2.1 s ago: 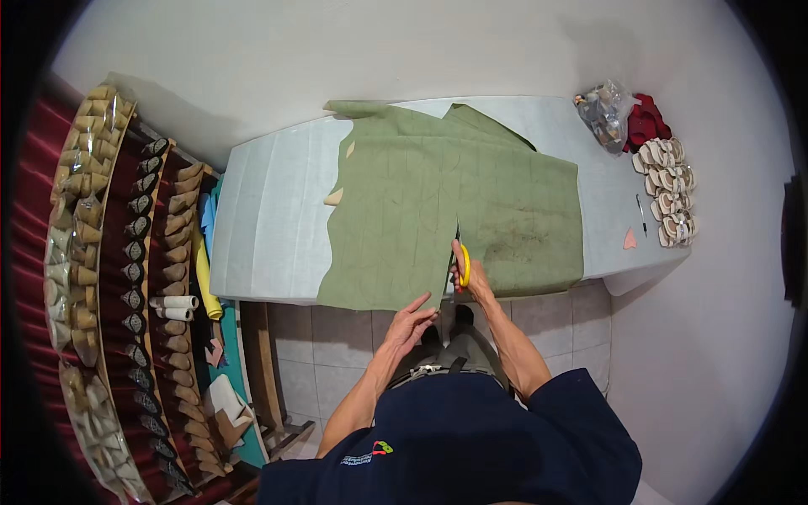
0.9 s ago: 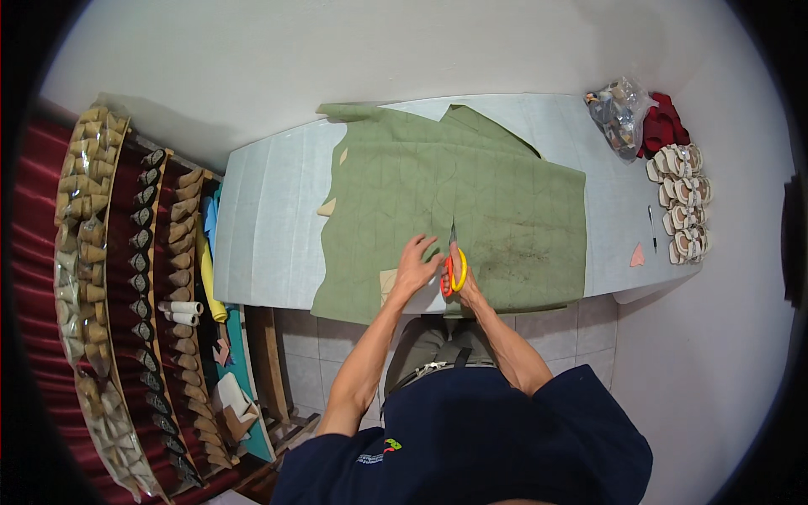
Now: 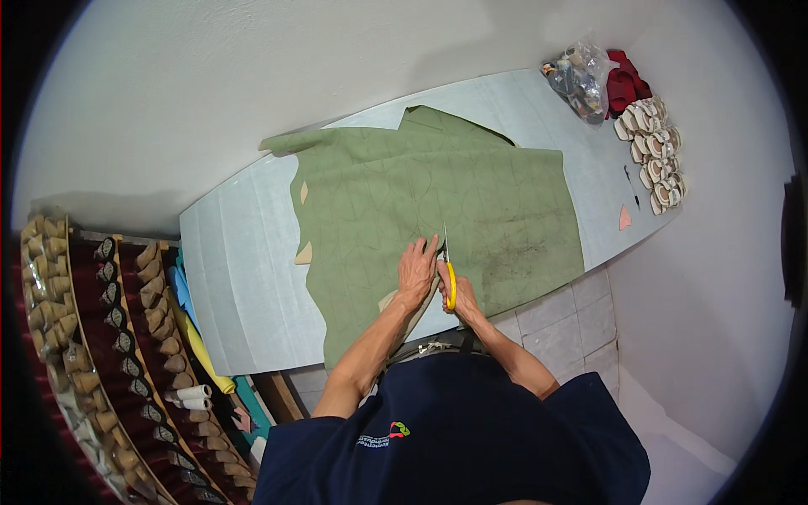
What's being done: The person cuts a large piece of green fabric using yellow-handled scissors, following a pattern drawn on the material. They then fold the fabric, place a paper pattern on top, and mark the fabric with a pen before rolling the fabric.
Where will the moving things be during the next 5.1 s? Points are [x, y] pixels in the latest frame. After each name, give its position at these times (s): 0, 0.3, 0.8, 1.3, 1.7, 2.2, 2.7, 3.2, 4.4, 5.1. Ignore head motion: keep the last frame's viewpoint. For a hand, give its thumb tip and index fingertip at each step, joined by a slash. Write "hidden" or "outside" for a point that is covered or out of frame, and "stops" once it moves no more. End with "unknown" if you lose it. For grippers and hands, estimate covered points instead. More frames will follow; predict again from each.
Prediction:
large green fabric sheet with beige backing: [429, 221] [430, 218] [429, 219] [429, 217] [427, 213] [425, 210] [423, 210] [423, 207] [433, 220] [440, 251]
yellow and orange handled scissors: [449, 271] [453, 271] [452, 261] [453, 252] [451, 242] [449, 235] [453, 227] [449, 215] [579, 245] [608, 295]
left hand: [435, 256]/[435, 237] [435, 254]/[436, 235] [434, 255]/[434, 237] [432, 255]/[432, 237] [430, 256]/[430, 237] [427, 256]/[427, 238] [420, 256]/[422, 238] [419, 256]/[421, 238] [354, 281]/[312, 277] [323, 377]/[325, 370]
right hand: [441, 263]/[443, 290] [443, 263]/[450, 289] [442, 253]/[447, 280] [443, 243]/[447, 272] [442, 233]/[445, 262] [441, 224]/[445, 257] [442, 217]/[448, 247] [438, 206]/[444, 237] [564, 246]/[586, 247] [600, 301]/[601, 302]

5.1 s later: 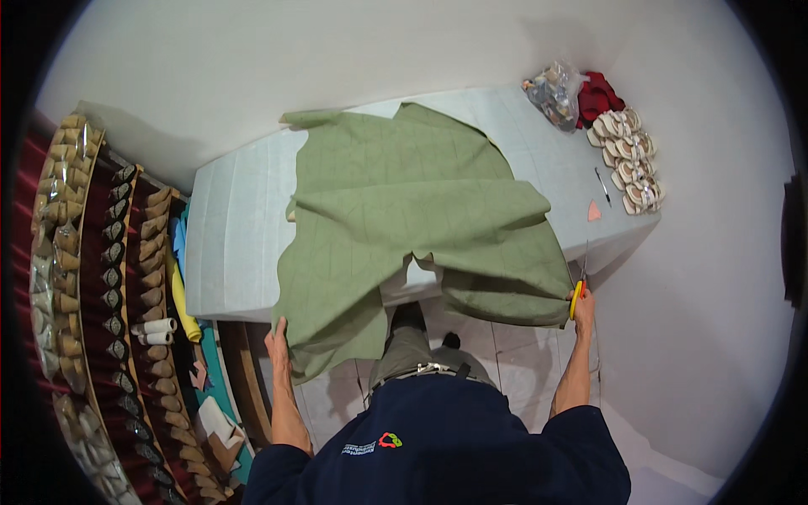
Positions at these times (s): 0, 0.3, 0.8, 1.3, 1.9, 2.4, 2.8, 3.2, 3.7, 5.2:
large green fabric sheet with beige backing: [414, 227] [416, 234] [397, 207] [397, 207] [386, 200] [397, 168] [407, 212] [409, 220] [406, 202] [404, 192]
yellow and orange handled scissors: [579, 287] [571, 327] [547, 230] [446, 123] [416, 110] [540, 72] [537, 158] [502, 129] [534, 127] [502, 95]
left hand: [282, 318]/[286, 319] [313, 364]/[307, 368] [277, 264]/[267, 261] [290, 144]/[286, 156] [287, 125]/[286, 134] [256, 142]/[258, 141] [268, 207]/[271, 201] [317, 160]/[316, 144] [293, 161]/[294, 165] [299, 134]/[282, 124]
right hand: [570, 292]/[572, 295] [564, 333]/[566, 337] [536, 238]/[551, 230] [451, 132]/[454, 121] [425, 112]/[422, 104] [525, 75]/[531, 74] [526, 162]/[532, 165] [494, 134]/[508, 136] [516, 126]/[527, 127] [497, 98]/[508, 91]

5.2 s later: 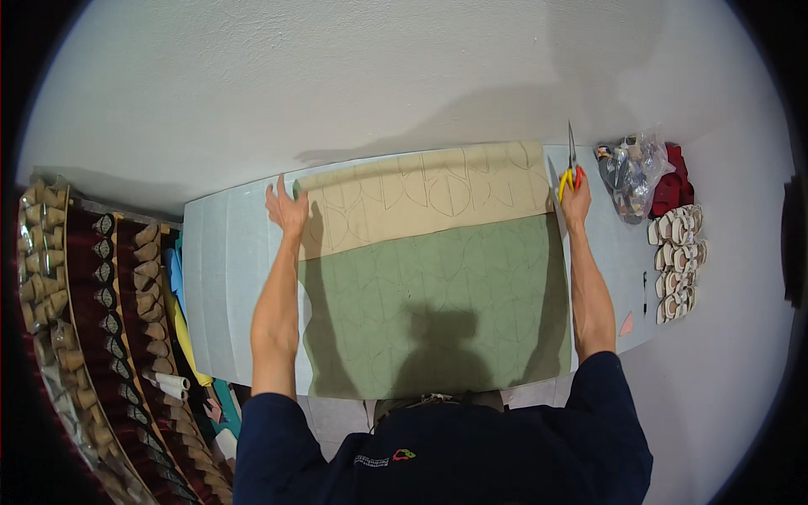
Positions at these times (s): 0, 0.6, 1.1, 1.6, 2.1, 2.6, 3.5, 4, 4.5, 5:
large green fabric sheet with beige backing: [432, 271] [431, 274] [426, 271] [431, 272] [431, 272] [431, 272] [432, 276] [431, 298] stops
yellow and orange handled scissors: [571, 170] [562, 203] [570, 179] [547, 214] [501, 353] [511, 394] [494, 427] [454, 419] [451, 406] [447, 408]
left hand: [303, 191]/[280, 175] [310, 248]/[308, 254] [282, 219]/[293, 217] [351, 226]/[334, 211] [446, 389]/[430, 348] [429, 398]/[406, 383] [433, 391]/[425, 389] [424, 423]/[421, 407] [430, 427]/[425, 411] [428, 429]/[425, 412]
right hand: [564, 175]/[577, 165] [541, 206]/[556, 212] [549, 179]/[549, 182] [533, 212]/[535, 218] [492, 356]/[496, 362] [505, 395]/[503, 405] [487, 438]/[495, 428] [450, 421]/[446, 429] [450, 406]/[441, 412] [446, 407]/[437, 414]

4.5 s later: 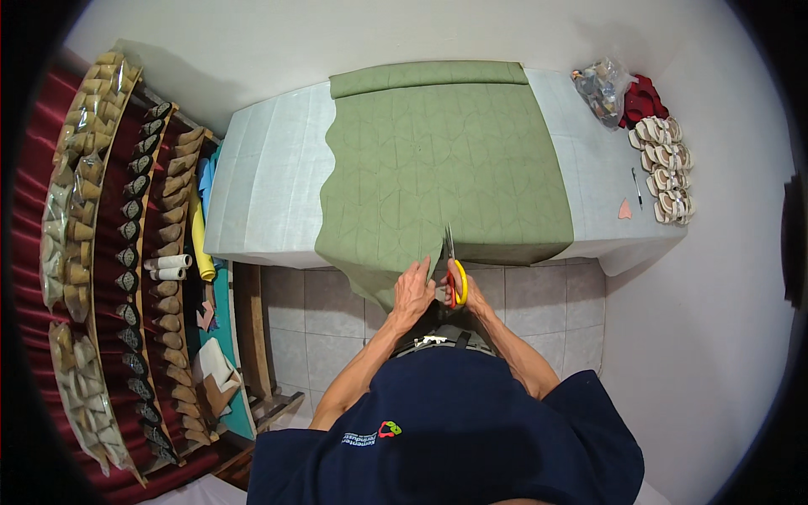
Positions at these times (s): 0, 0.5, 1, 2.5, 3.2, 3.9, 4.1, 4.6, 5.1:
yellow and orange handled scissors: [454, 269] [450, 274] [448, 261] [448, 244] [448, 228] [445, 221] [445, 210] [444, 207] [441, 193]
left hand: [431, 280]/[427, 258] [429, 282]/[427, 259] [426, 284]/[429, 262] [417, 283]/[416, 264] [409, 279]/[407, 263] [401, 278]/[399, 262] [398, 277]/[396, 261] [390, 277]/[387, 263] [382, 278]/[379, 269]
right hand: [453, 259]/[444, 285] [449, 264]/[439, 289] [442, 254]/[441, 280] [440, 236]/[444, 264] [440, 219]/[442, 248] [437, 209]/[442, 238] [437, 201]/[442, 231] [435, 195]/[441, 224] [433, 185]/[438, 215]

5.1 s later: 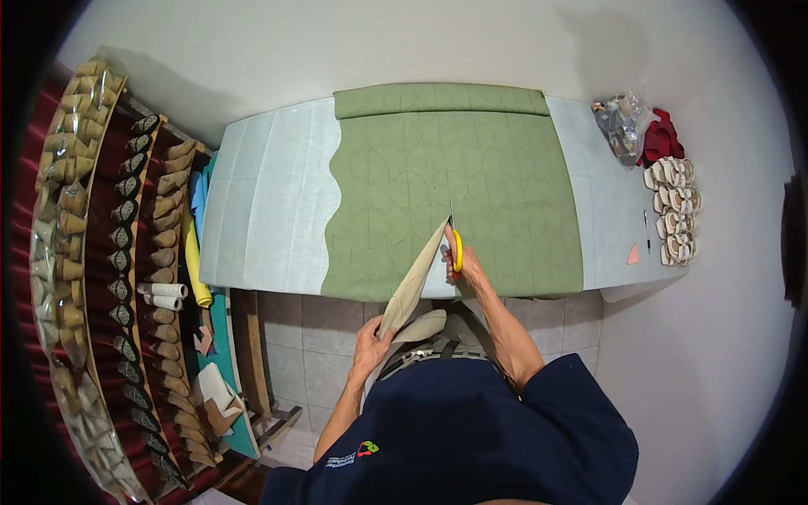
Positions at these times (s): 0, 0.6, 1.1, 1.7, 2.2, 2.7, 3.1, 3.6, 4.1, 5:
large green fabric sheet with beige backing: [451, 192] [453, 188] [453, 187] [450, 183] [450, 178] [450, 177] [450, 173] [456, 174] [459, 170] [460, 168]
yellow and orange handled scissors: [456, 239] [459, 243] [455, 240] [454, 228] [454, 218] [452, 210] [453, 204] [452, 196] [453, 183] [450, 174]
left hand: [393, 328]/[389, 317] [437, 270]/[429, 238] [427, 261]/[428, 240] [422, 260]/[421, 242] [420, 260]/[418, 244] [416, 260]/[414, 245] [416, 260]/[412, 245] [415, 260]/[411, 244] [413, 260]/[408, 244] [410, 260]/[404, 244]
right hand: [448, 232]/[450, 260] [454, 232]/[453, 261] [448, 228]/[448, 258] [447, 217]/[448, 247] [447, 209]/[449, 238] [445, 198]/[447, 228] [445, 191]/[448, 221] [444, 184]/[447, 214] [446, 172]/[449, 203] [441, 164]/[446, 192]

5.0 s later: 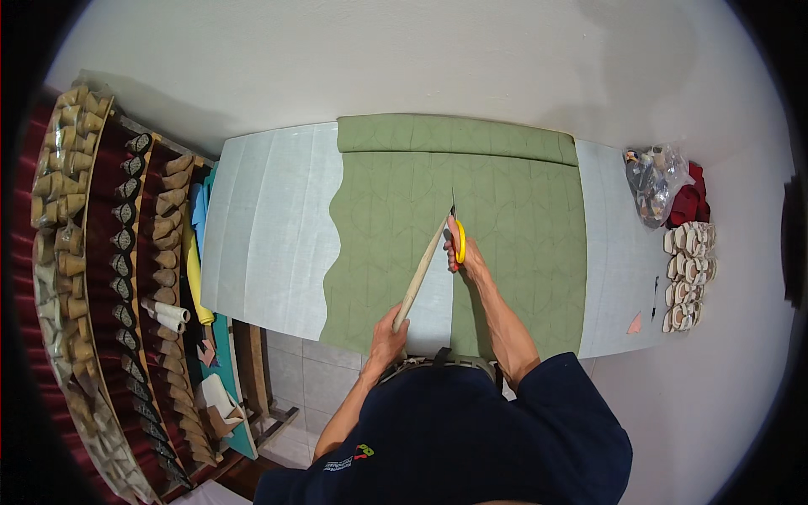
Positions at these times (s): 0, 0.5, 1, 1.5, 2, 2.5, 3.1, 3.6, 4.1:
large green fabric sheet with beige backing: [470, 225] [470, 223] [469, 212] [472, 210] [474, 205] [475, 205] [457, 239] [468, 249] [458, 302]
yellow and orange handled scissors: [458, 231] [454, 226] [454, 216] [455, 203] [456, 197] [461, 204] [584, 297] [606, 291] [595, 376]
left hand: [407, 321]/[402, 302] [405, 323]/[400, 306] [404, 324]/[400, 308] [402, 324]/[397, 308] [401, 325]/[395, 310] [405, 324]/[397, 310] [344, 298]/[325, 289] [327, 282]/[330, 275] [317, 365]/[320, 356]
right hand: [450, 220]/[452, 249] [448, 214]/[448, 242] [447, 203]/[447, 233] [447, 191]/[449, 220] [448, 185]/[451, 214] [453, 198]/[459, 225] [571, 297]/[589, 302] [590, 293]/[595, 296] [579, 375]/[584, 376]

